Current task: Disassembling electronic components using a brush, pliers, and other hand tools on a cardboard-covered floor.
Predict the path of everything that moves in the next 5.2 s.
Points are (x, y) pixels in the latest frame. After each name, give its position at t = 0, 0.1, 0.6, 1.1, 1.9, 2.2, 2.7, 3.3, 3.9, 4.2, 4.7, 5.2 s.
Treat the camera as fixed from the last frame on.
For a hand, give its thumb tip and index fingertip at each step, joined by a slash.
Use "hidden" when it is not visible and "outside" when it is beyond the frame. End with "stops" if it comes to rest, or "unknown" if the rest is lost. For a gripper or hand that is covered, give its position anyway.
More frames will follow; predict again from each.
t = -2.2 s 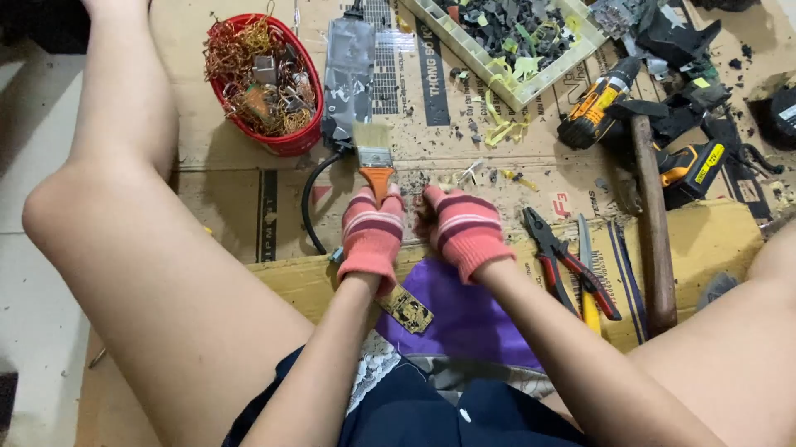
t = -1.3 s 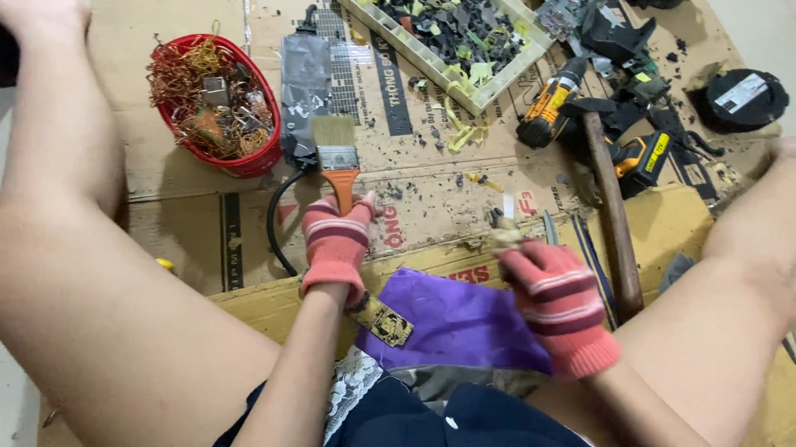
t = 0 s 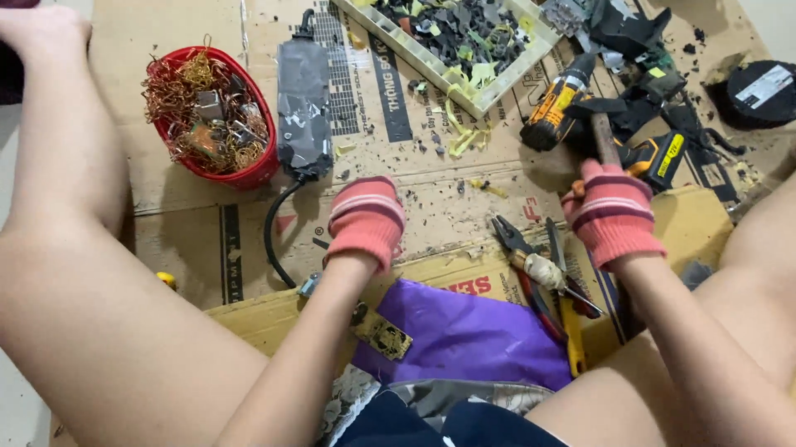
orange-handled paintbrush: (577, 190) (558, 191) (562, 179) (432, 52) outside (280, 17) (408, 61) (429, 77) (326, 75) (380, 109) (337, 173) (280, 244)
gray power adapter with cord: (303, 107) (303, 107) (303, 107) (303, 63) (261, 77) (250, 78) (261, 90) (250, 91) (253, 116) stops
red tub of copper wire scraps: (214, 114) (214, 114) (214, 114) (220, 122) (161, 125) stops
left hand: (393, 192)/(366, 178) (394, 186)/(366, 170) (390, 179)/(362, 156) (343, 113)/(301, 81) (304, 101)/(240, 73) (287, 93)/(225, 78) (294, 102)/(242, 83) (280, 132)/(241, 96) (259, 222)/(261, 215) (265, 209)/(262, 198) (236, 182)/(260, 194) (226, 181)/(243, 187)
right hand: (567, 203)/(580, 190) (555, 209)/(564, 201) (553, 180)/(554, 165) (419, 59)/(423, 47) (328, 1)/outside (280, 4)/outside (431, 81)/(413, 71) (432, 92)/(425, 84) (317, 59)/(316, 40) (380, 125)/(363, 110) (325, 179)/(328, 169) (279, 248)/(282, 235)

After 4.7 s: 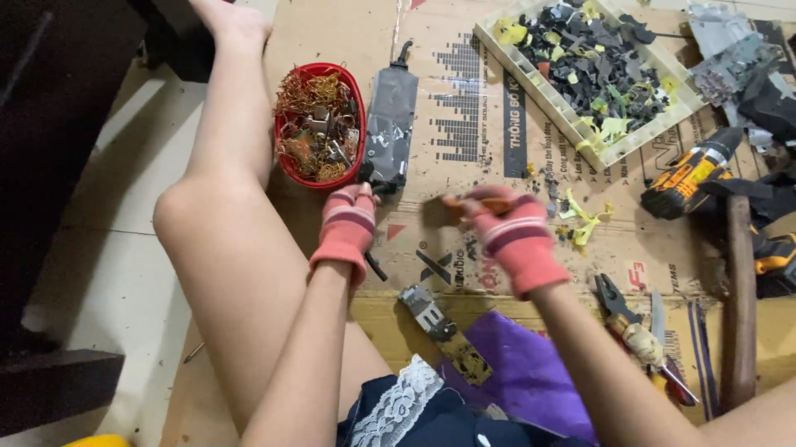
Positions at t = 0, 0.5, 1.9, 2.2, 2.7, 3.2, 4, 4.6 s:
orange-handled paintbrush: (470, 205) (407, 256) (515, 271) (585, 209) (573, 211) (573, 215) (466, 188) (520, 162)
left hand: (369, 188)/(383, 202) (360, 186)/(369, 192) (424, 236)/(414, 239) (439, 229)/(429, 232) (437, 212)/(429, 217) (429, 214)/(424, 219) (416, 217)/(414, 223) (422, 216)/(421, 222)
right hand: (460, 209)/(461, 199) (407, 259)/(408, 248) (535, 272)/(522, 253) (598, 206)/(596, 190) (568, 211)/(570, 202) (595, 206)/(610, 201) (466, 178)/(472, 171) (528, 153)/(539, 145)

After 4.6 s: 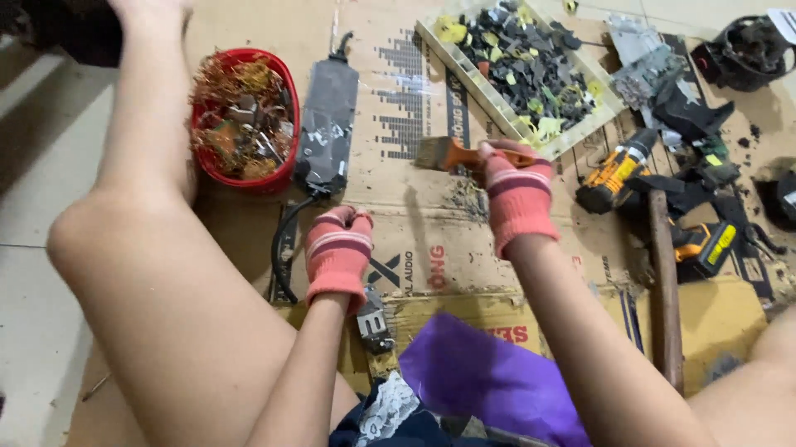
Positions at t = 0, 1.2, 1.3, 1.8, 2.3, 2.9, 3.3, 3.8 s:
orange-handled paintbrush: (463, 155) (413, 148) (391, 147) (498, 136) (542, 167) (568, 217) (577, 245) (641, 208)
left hand: (365, 211)/(365, 218) (373, 217)/(376, 223) (368, 218)/(371, 224) (376, 223)/(380, 228) (377, 225)/(382, 230) (375, 226)/(382, 231) (383, 224)/(387, 230) (394, 221)/(391, 225)
right hand: (470, 145)/(481, 138) (426, 161)/(413, 153) (406, 153)/(396, 148) (510, 151)/(508, 129) (537, 167)/(538, 149) (569, 203)/(569, 194) (564, 231)/(574, 214) (603, 238)/(598, 230)

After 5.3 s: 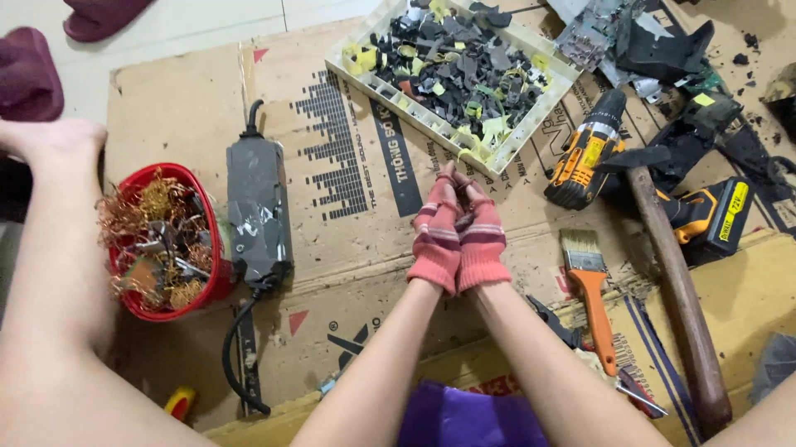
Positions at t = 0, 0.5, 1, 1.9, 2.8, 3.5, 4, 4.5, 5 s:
small pile of yellow and black plastic debris: (458, 192) (487, 40) hidden hidden hidden hidden hidden hidden hidden
left hand: (461, 147)/(453, 141) (445, 32)/(474, 1) (511, 62)/(498, 72) (452, 128)/(445, 70) (411, 233)/(402, 201) (416, 150)/(424, 136) (439, 78)/(428, 64) (404, 137)/(379, 117) (335, 222)/(331, 197)
right hand: (467, 166)/(455, 162) (528, 3)/(513, 1) (540, 30)/(521, 39) (544, 133)/(543, 122) (430, 211)/(414, 222) (508, 167)/(476, 158) (500, 116)/(522, 75) (467, 142)/(459, 148) (404, 171)/(388, 189)

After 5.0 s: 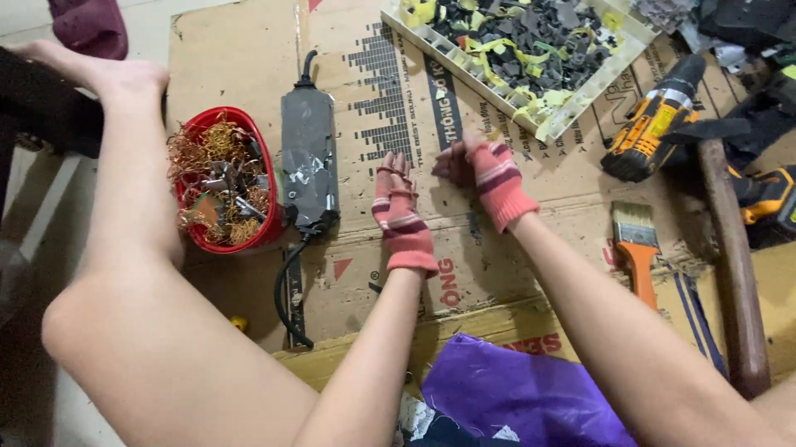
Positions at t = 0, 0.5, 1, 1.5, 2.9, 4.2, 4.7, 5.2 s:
left hand: (393, 172)/(388, 148) (442, 173)/(443, 144) (449, 203)/(455, 177) outside (446, 173)/(471, 179) (412, 210)/(416, 190) (485, 171)/(474, 149) (469, 74)/(441, 54)
right hand: (462, 126)/(443, 146) (533, 179)/(512, 169) (509, 206)/(493, 191) (613, 4)/outside (515, 217)/(501, 192) (509, 177)/(487, 173) (533, 182)/(503, 173) (615, 41)/(644, 28)

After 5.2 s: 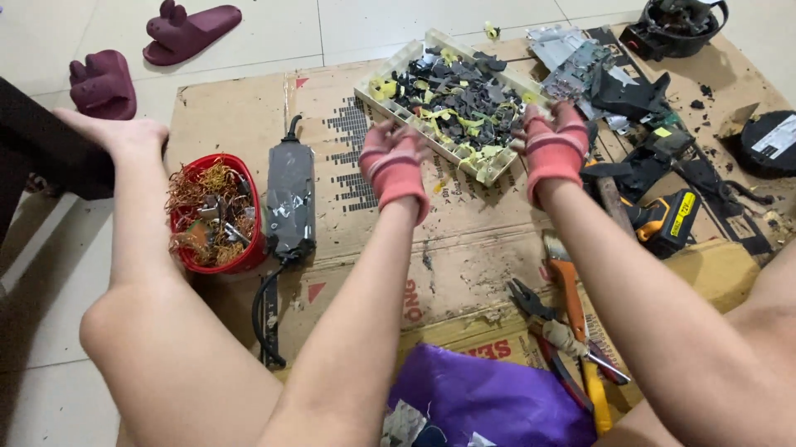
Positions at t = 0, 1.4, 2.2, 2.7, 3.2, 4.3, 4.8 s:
screwdriver with wrapped handle: (566, 340) (566, 340) (560, 341) (562, 338) (555, 333) (518, 326) (530, 312)
narrow circuit board with metal heatsink: hidden hidden (352, 346) (353, 338) (402, 289) (418, 285) (412, 296)
left hand: (418, 130)/(397, 116) (408, 381)/(385, 338) (382, 371)/(343, 335) (386, 369)/(353, 334) (411, 324)/(385, 293) (393, 307)/(376, 276) (437, 285)/(447, 280)
right hand: (523, 110)/(544, 103) (546, 337)/(556, 302) (561, 339)/(572, 312) (559, 336)/(570, 316) (543, 320)/(556, 309) (524, 329)/(532, 316) (534, 318)/(538, 308)

